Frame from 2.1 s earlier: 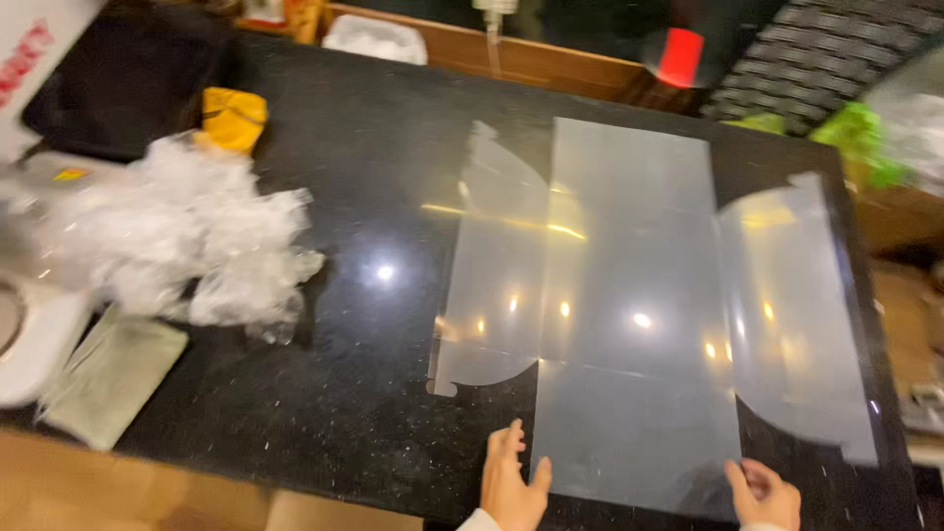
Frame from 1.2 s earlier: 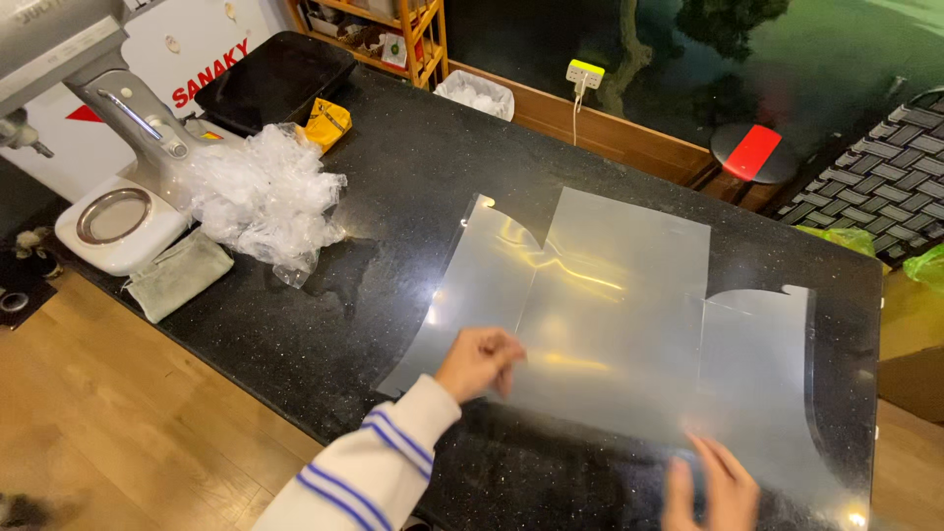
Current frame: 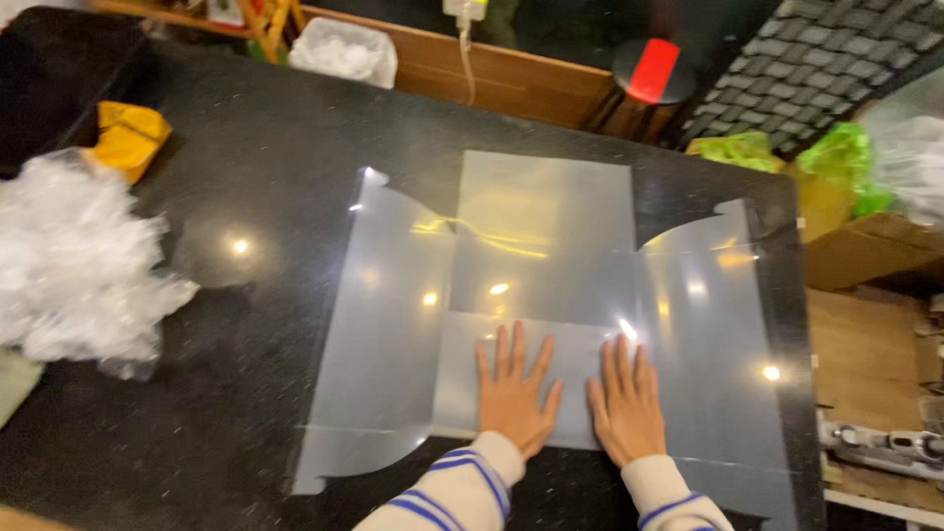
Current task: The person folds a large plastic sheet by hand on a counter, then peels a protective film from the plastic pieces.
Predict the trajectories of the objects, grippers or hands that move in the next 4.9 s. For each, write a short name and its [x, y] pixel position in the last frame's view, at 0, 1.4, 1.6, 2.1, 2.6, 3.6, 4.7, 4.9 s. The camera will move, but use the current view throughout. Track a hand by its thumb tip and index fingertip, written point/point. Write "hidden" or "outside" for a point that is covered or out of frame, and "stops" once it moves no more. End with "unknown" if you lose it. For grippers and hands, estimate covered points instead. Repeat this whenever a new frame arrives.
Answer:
clear plastic box sheet with flaps: [538, 336] [554, 331] [565, 329] [564, 330] [510, 351] [478, 349] [461, 336] [460, 335]
left hand: [562, 390]/[554, 342] [701, 478]/[684, 465] [676, 469]/[708, 436] [726, 486]/[743, 435] [602, 525]/[601, 515] outside/[505, 527] outside/[503, 520] outside/[503, 521]
right hand: [599, 395]/[614, 353] [714, 437]/[711, 439] [743, 446]/[742, 409] [731, 409]/[769, 388] [673, 488]/[665, 484] [654, 469]/[619, 432] [580, 476]/[574, 420] [577, 468]/[580, 408]

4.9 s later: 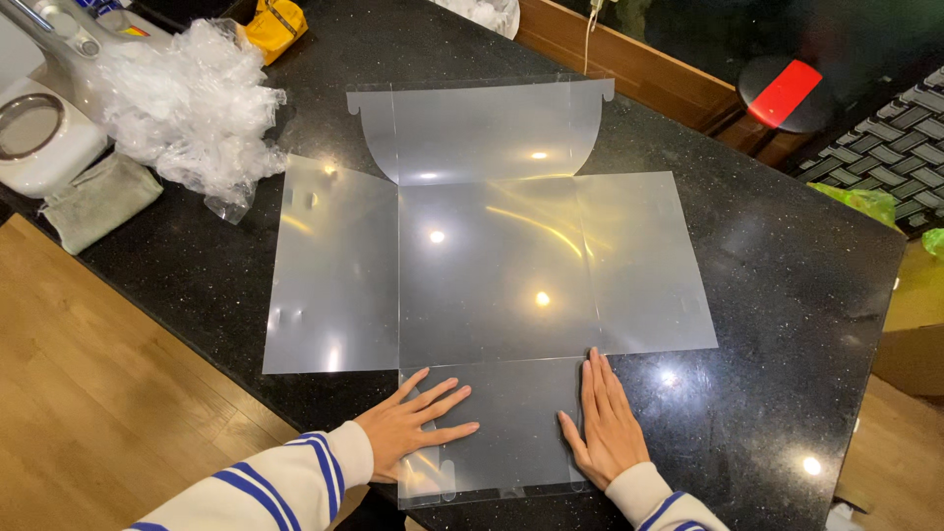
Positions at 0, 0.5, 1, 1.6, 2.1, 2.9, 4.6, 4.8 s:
clear plastic box sheet with flaps: [494, 268] [501, 286] [480, 311] [469, 303] [470, 303] [476, 305] [482, 292] [484, 290]
left hand: [408, 476]/[478, 433] [428, 433]/[444, 395] [393, 332]/[386, 360] [478, 353]/[465, 308] [426, 345]/[411, 294] [438, 337]/[429, 276] unknown
right hand: [562, 424]/[583, 370] [630, 410]/[607, 385] [575, 396]/[573, 401] [485, 370]/[507, 324] [531, 352]/[547, 306] [594, 414]/[632, 397] [492, 305]/[504, 263] [496, 305]/[499, 261]

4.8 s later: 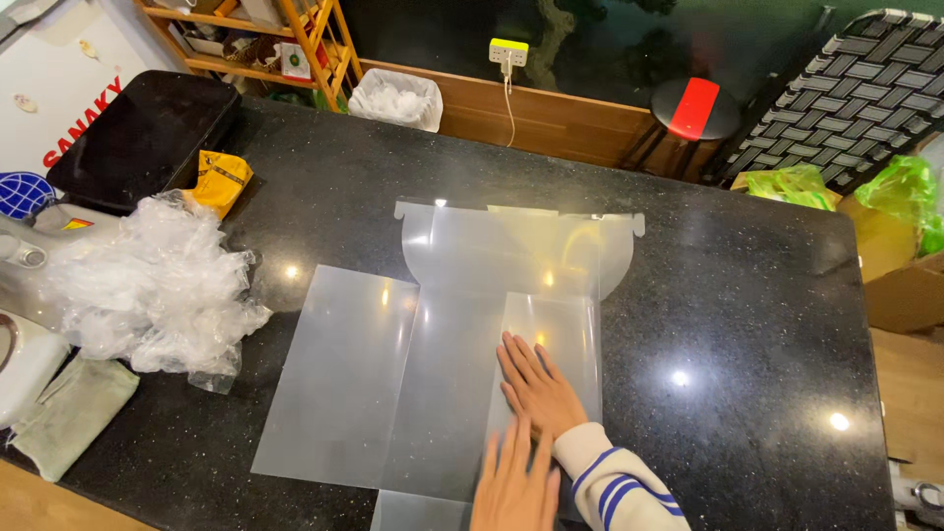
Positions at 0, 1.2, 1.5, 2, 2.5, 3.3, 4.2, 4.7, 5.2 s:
clear plastic box sheet with flaps: [494, 386] [488, 389] [488, 386] [489, 376] [524, 382] [520, 384] [530, 383] [509, 392] [508, 386]
left hand: [553, 483]/[553, 443] [528, 465]/[518, 411] [531, 463]/[518, 408] [530, 465]/[529, 412] [528, 409]/[537, 371] outside outside/[687, 528] outside [673, 412]/[718, 370]
right hand: [509, 396]/[500, 353] [541, 417]/[562, 372] [546, 396]/[572, 353] [580, 343]/[611, 334] [580, 478]/[546, 498] outside [710, 509]/[728, 464] [681, 424]/[711, 365] [706, 410]/[703, 397]

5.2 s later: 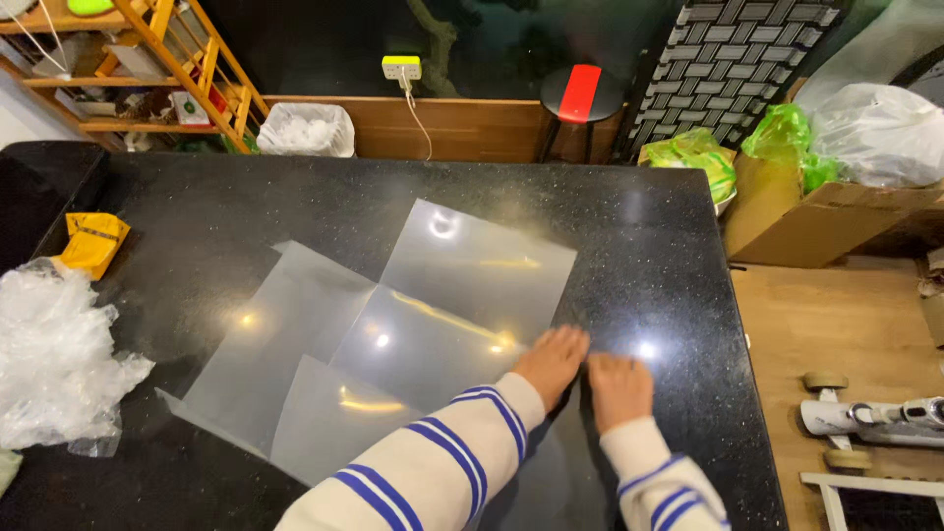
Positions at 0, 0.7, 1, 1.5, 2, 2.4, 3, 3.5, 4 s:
clear plastic box sheet with flaps: [406, 391] [401, 404] [468, 406] [374, 429] [374, 449] [373, 440] [399, 461] [328, 523] [398, 488]
left hand: [564, 383]/[593, 335] [565, 429]/[579, 386] [531, 321]/[555, 254] [436, 452]/[463, 418] [415, 375]/[421, 332] [362, 386]/[367, 341] outside outside outside/[255, 498]
right hand: [597, 375]/[593, 363] [577, 442]/[619, 407] [579, 443]/[597, 403] [538, 407]/[541, 392] [431, 407]/[431, 359] [472, 430]/[476, 380] [491, 358]/[485, 353] [342, 468]/[333, 433] outside

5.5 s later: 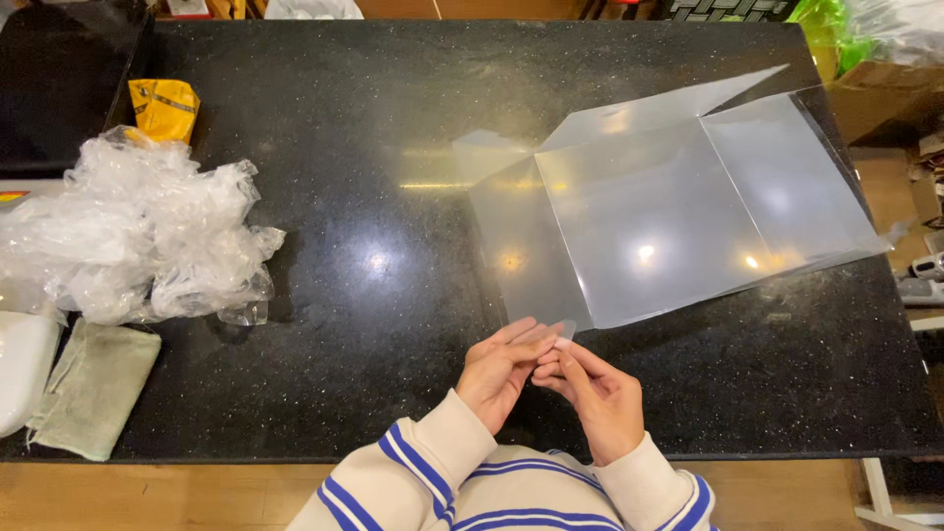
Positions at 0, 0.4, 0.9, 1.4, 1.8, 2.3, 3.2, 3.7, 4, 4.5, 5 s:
clear plastic box sheet with flaps: [649, 218] [657, 216] [655, 219] [658, 217] [658, 211] [652, 209] [654, 233] [657, 210] [612, 239] [622, 256] [593, 288]
thin transparent protective film: hidden hidden hidden hidden hidden [582, 364] [534, 283] [586, 218] [669, 207] [638, 223] [559, 248]
left hand: [550, 351]/[537, 328] [562, 358]/[541, 335] [564, 356]/[543, 338] [563, 364]/[543, 333] [564, 369]/[544, 329] [567, 386]/[547, 338] [508, 351]/[516, 311] [468, 260]/[492, 273] [402, 269]/[424, 275] [430, 282]/[443, 268] [448, 141]/[448, 136]
right hand: [563, 364]/[552, 350] [576, 364]/[564, 351] [576, 356]/[565, 354] [578, 365]/[567, 369] [576, 374]/[580, 362] [613, 343]/[611, 344] [539, 299]/[555, 296] [619, 214]/[637, 225] [743, 159]/[763, 176] [660, 180]/[655, 147] [562, 256]/[565, 251]

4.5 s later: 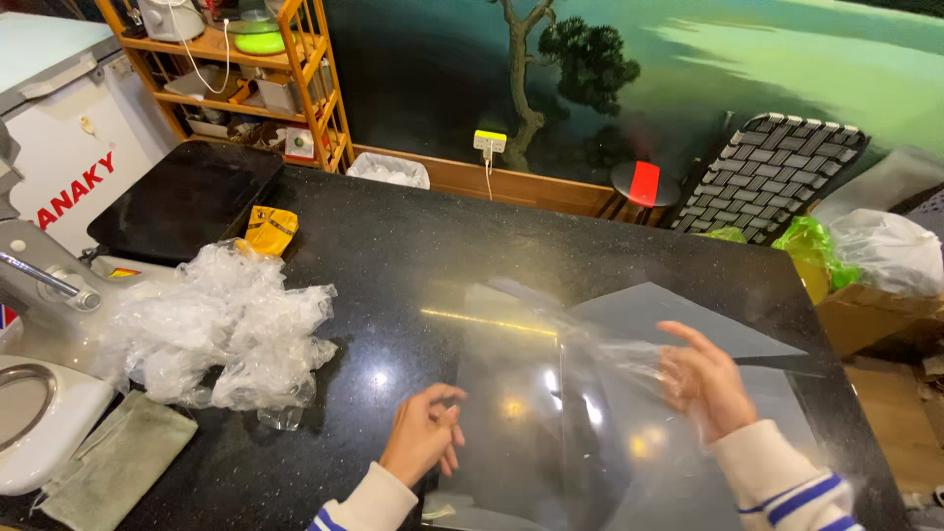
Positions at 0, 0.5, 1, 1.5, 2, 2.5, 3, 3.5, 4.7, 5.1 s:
clear plastic box sheet with flaps: [634, 428] [606, 454] [567, 427] [562, 424] [582, 419] [650, 419] [635, 463] [639, 460] [628, 437] [616, 450]
thin transparent protective film: [649, 398] [576, 408] [677, 427] [651, 425] [677, 394] [648, 393] [687, 458] [673, 463] [603, 436] [592, 440]
left hand: [458, 418]/[470, 407] [498, 303]/[497, 297] [441, 285]/[446, 304] [408, 275]/[410, 290] [398, 326]/[385, 330] [518, 371]/[524, 353] [537, 362]/[538, 342] [545, 376]/[552, 376] [548, 320]/[550, 285] [554, 316]/[542, 337]
right hand: [669, 364]/[664, 335] [578, 417]/[582, 412] [729, 403]/[737, 393] [687, 428]/[695, 436] [714, 387]/[699, 388] [680, 378]/[674, 386] [676, 408]/[672, 406] [666, 419]/[658, 419] [618, 318]/[616, 313] [613, 325]/[602, 317]

